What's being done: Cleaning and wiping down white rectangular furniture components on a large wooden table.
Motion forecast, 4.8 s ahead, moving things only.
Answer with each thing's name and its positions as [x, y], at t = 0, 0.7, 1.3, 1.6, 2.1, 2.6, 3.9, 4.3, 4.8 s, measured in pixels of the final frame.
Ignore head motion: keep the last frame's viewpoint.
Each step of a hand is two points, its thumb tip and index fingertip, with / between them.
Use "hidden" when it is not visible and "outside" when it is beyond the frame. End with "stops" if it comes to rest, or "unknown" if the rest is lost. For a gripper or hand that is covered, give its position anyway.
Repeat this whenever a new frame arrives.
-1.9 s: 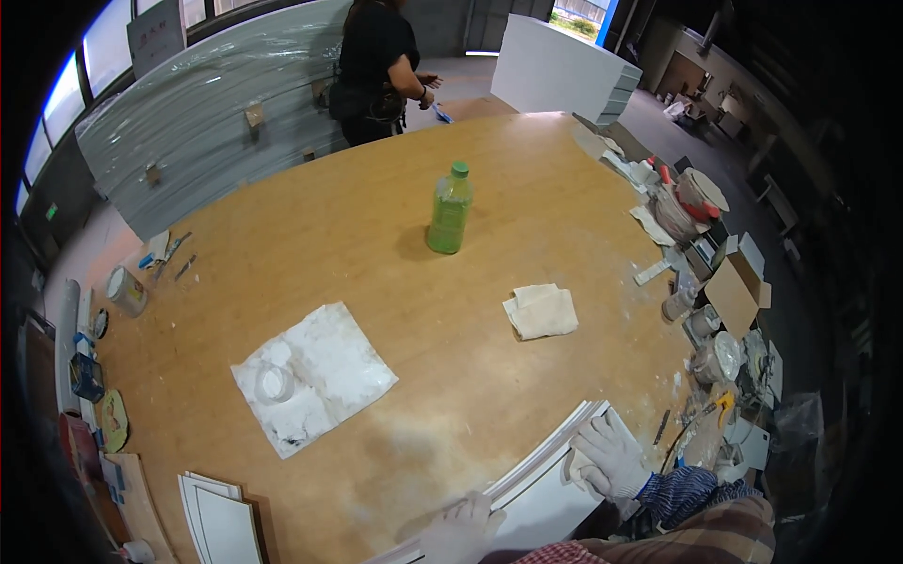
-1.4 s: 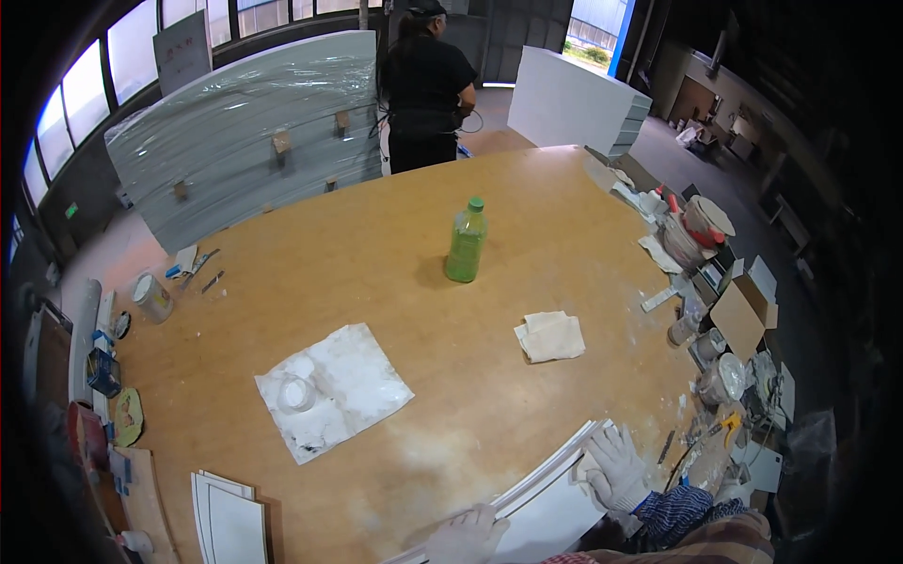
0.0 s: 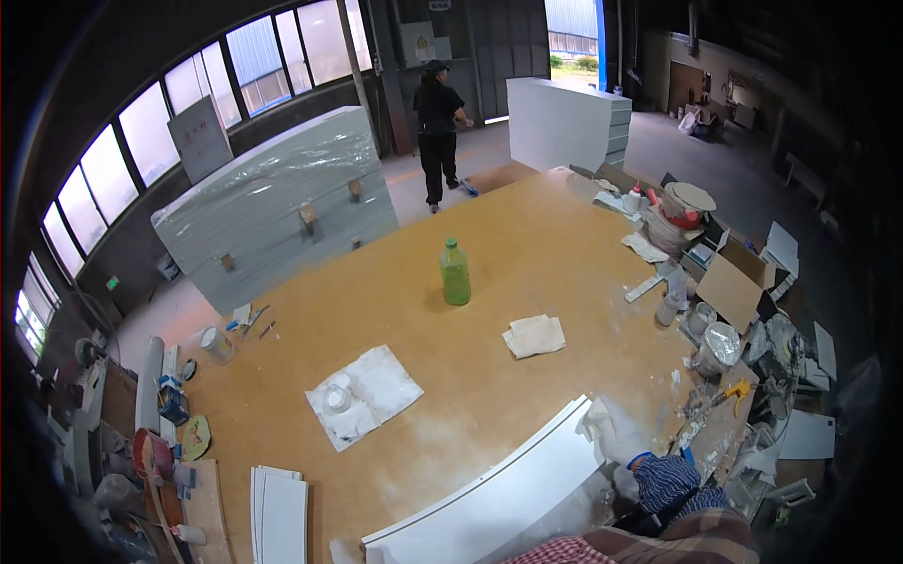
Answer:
cream wiping cloth: [594, 429] [605, 418] [475, 507] [594, 404] [536, 451] [494, 490] [458, 486] [469, 511] [449, 559]
white grooved panel: [497, 499] [498, 496] [517, 472] [506, 490] [503, 481] [512, 472] [511, 481] [494, 505] [496, 502]
left hand: [372, 552]/[340, 541] [400, 556]/[397, 548] [403, 528]/[377, 515] [401, 528]/[375, 515] [392, 527]/[368, 514] [394, 521]/[371, 508] [376, 525]/[372, 512] [342, 536]/[370, 519] [393, 531]/[396, 520]
right hand: [599, 417]/[602, 397] [607, 400]/[601, 406] [479, 509]/[476, 492] [582, 402]/[584, 399] [522, 466]/[526, 459] [488, 499]/[487, 487] [437, 497]/[435, 475] [466, 530]/[457, 521] outside

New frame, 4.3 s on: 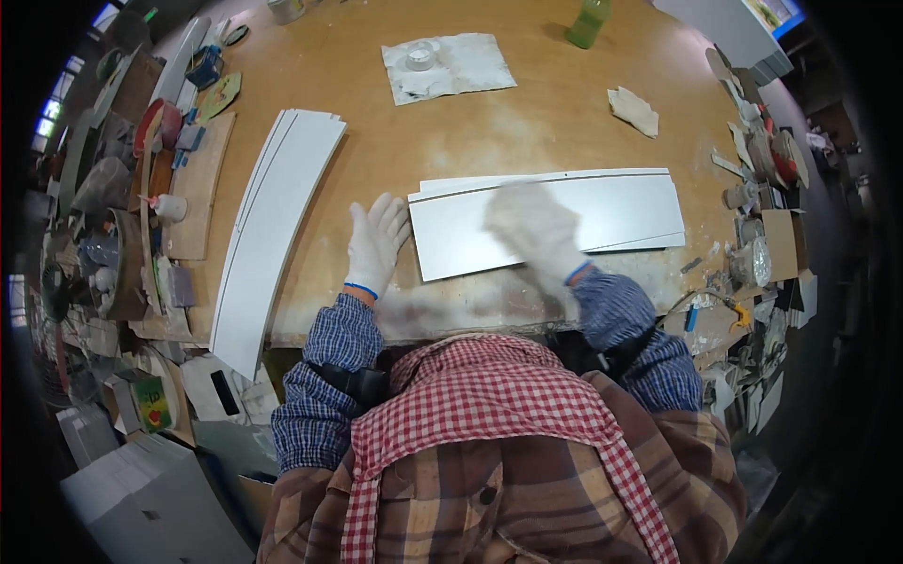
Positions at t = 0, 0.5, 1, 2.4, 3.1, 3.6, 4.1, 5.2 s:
cream wiping cloth: [522, 216] [478, 258] [495, 222] [657, 205] [678, 237] [647, 228] [643, 243] [554, 224]
white grooved panel: [550, 221] [550, 222] [567, 222] [559, 224] [424, 225] [268, 245] [280, 238] [267, 220]
white grooved panel: [550, 179] [550, 179] [550, 179] [550, 179] [550, 179] [550, 179] [550, 179] [583, 215]
left hand: [361, 200]/[394, 196] [419, 212]/[424, 206] [401, 214]/[408, 207] [397, 230]/[400, 225] [283, 316]/[306, 298] [212, 356]/[227, 334] [238, 330]/[220, 333] [439, 219]/[409, 201]
right hand: [506, 236]/[502, 221] [454, 292]/[444, 264] [479, 227]/[483, 213] [662, 196]/[669, 188] [687, 236]/[681, 221] [656, 234]/[653, 221] [645, 244]/[650, 232] [534, 226]/[540, 211]

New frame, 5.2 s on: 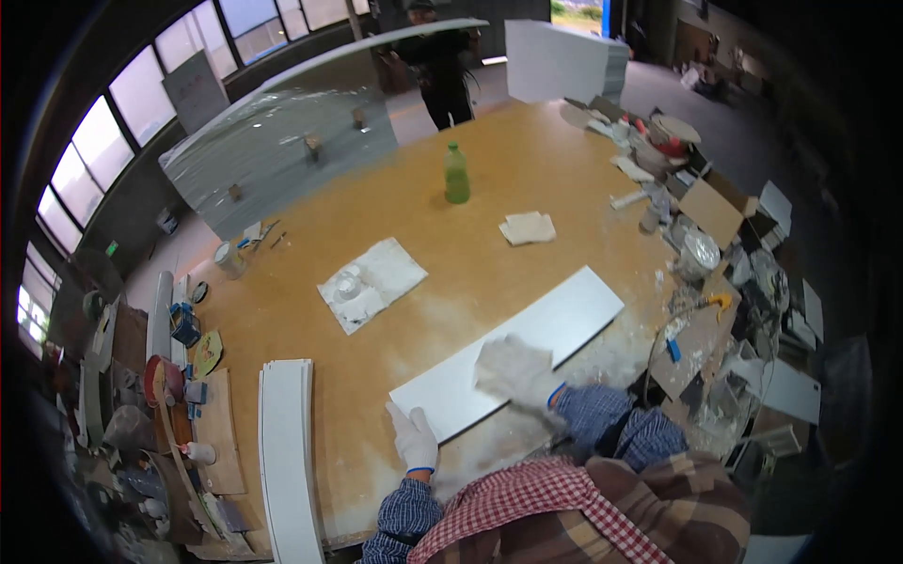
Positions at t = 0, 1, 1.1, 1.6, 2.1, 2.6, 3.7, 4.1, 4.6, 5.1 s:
cream wiping cloth: [505, 367] [521, 345] [540, 336] [568, 323] [534, 345] [440, 383] [556, 325] [452, 411] [534, 304] [518, 350]
white grooved panel: [511, 355] [534, 340] [533, 341] [535, 339] [532, 344] [524, 349] [499, 364] [518, 354] [510, 358] [503, 365]
left hand: [418, 410]/[390, 405] [395, 415]/[373, 404] [393, 416]/[370, 406] [394, 413]/[372, 402] [394, 417]/[370, 407] [396, 409]/[382, 401] [443, 441]/[408, 417] [435, 455]/[410, 426] [431, 449]/[398, 426] [436, 444]/[403, 424]
right hand: [490, 379]/[489, 363] [512, 350]/[511, 341] [525, 349]/[524, 339] [552, 331]/[553, 320] [518, 355]/[518, 342] [433, 395]/[423, 379] [528, 341]/[531, 337] [440, 425]/[434, 418] [513, 309]/[518, 310] [504, 369]/[504, 364]

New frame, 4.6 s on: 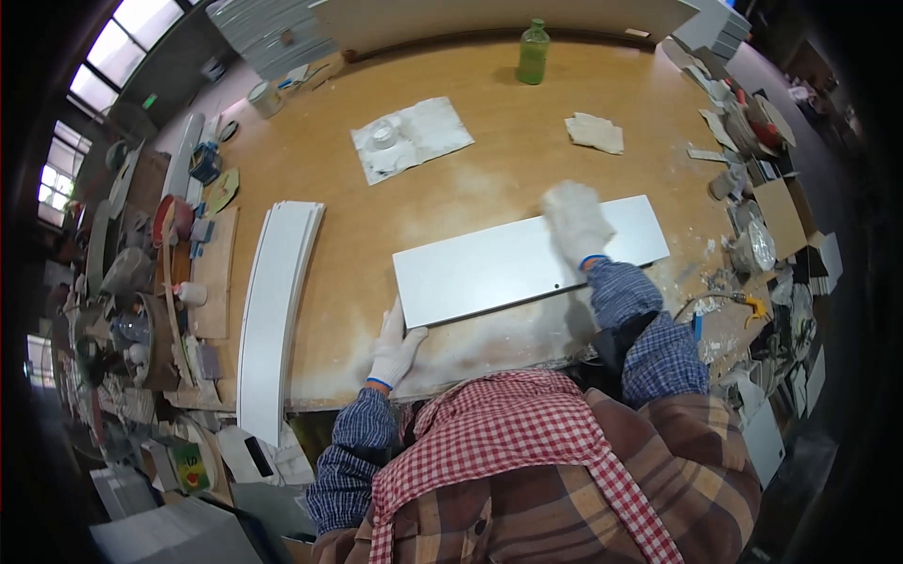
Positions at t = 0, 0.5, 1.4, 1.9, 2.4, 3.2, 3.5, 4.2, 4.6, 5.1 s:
cream wiping cloth: [576, 216] [544, 256] [619, 225] [570, 267] [638, 236] [651, 244] [655, 247] [700, 195] [722, 183] [686, 201]
white grooved panel: [533, 261] [528, 262] [533, 259] [544, 252] [530, 270] [531, 276] [537, 278] [581, 276] [582, 292] [524, 274]
left hand: [420, 332]/[395, 297] [427, 328]/[400, 297] [405, 315]/[388, 292] [462, 278]/[440, 244] [442, 356]/[420, 312] [413, 335]/[436, 315] [419, 336]/[448, 313] [501, 357]/[506, 314] [454, 302]/[460, 295] [385, 268]/[415, 271]
right hand: [552, 212]/[557, 215] [523, 270]/[525, 265] [600, 221]/[604, 213] [558, 278]/[560, 260] [638, 228]/[643, 212] [657, 233]/[656, 223] [660, 233]/[657, 226] [698, 181]/[693, 191] [717, 178]/[715, 182] [689, 197]/[683, 188]

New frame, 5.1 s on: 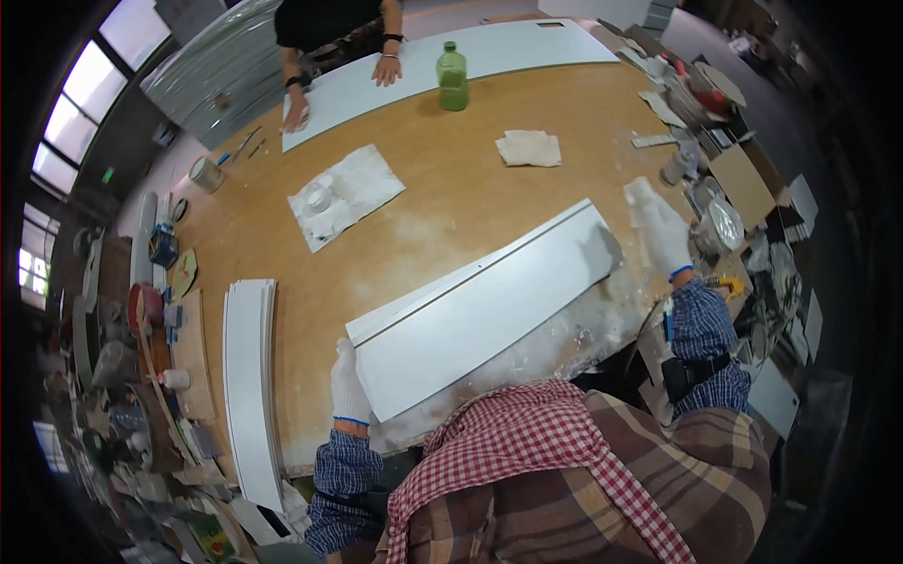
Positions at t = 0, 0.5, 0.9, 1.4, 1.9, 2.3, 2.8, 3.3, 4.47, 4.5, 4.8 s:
cream wiping cloth: [642, 204] [526, 284] [510, 312] [505, 312] [435, 353] [478, 298] [539, 268] [432, 330] [484, 313] [483, 313] [462, 312]
left hand: [344, 337]/[376, 332] [369, 360]/[366, 383] [374, 376]/[346, 387] [371, 396]/[362, 411] [373, 380]/[379, 397] [372, 377]/[379, 395] [379, 377]/[378, 396] [342, 383]/[393, 380] [390, 380]/[385, 361] [389, 378]/[383, 357] [387, 378]/[378, 356]
right hand: [645, 200]/[638, 190] [500, 297]/[503, 274] [498, 318]/[494, 297] [482, 328]/[481, 317] [413, 376]/[413, 364] [452, 304]/[453, 295] [516, 270]/[517, 252] [414, 346]/[407, 321] [481, 331]/[466, 302] [484, 328]/[469, 299] [452, 332]/[446, 299]

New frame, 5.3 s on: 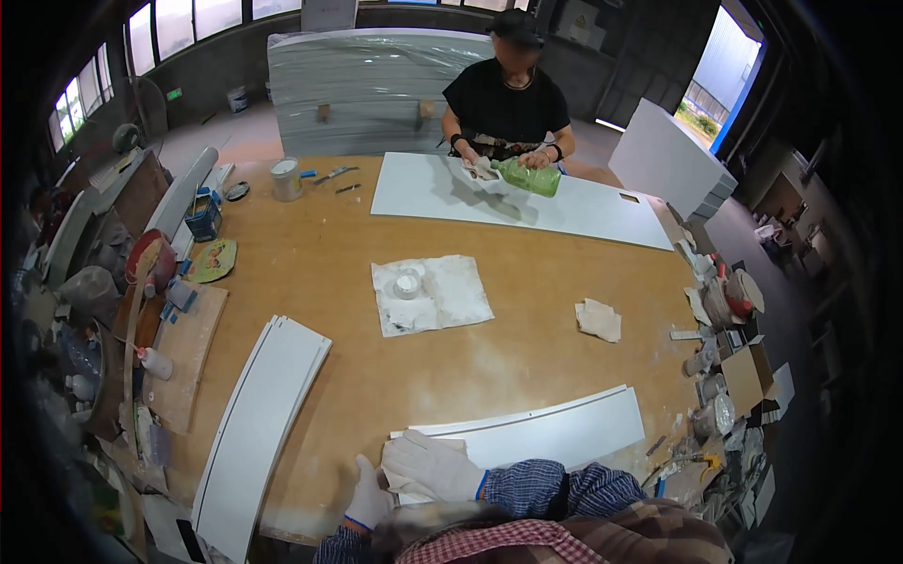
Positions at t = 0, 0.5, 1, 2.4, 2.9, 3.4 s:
cream wiping cloth: [426, 460] [547, 428] [396, 473] [534, 423] [536, 414] [559, 410]
left hand: [360, 453]/[405, 454] [402, 464]/[400, 447] [349, 446]/[387, 442] [407, 463]/[407, 450] [405, 463]/[405, 447] [402, 467]/[398, 450]
right hand: [404, 485]/[389, 457] [528, 433]/[530, 421] [381, 494]/[369, 477] [511, 420]/[521, 400] [515, 414]/[519, 402] [538, 404]/[544, 393]

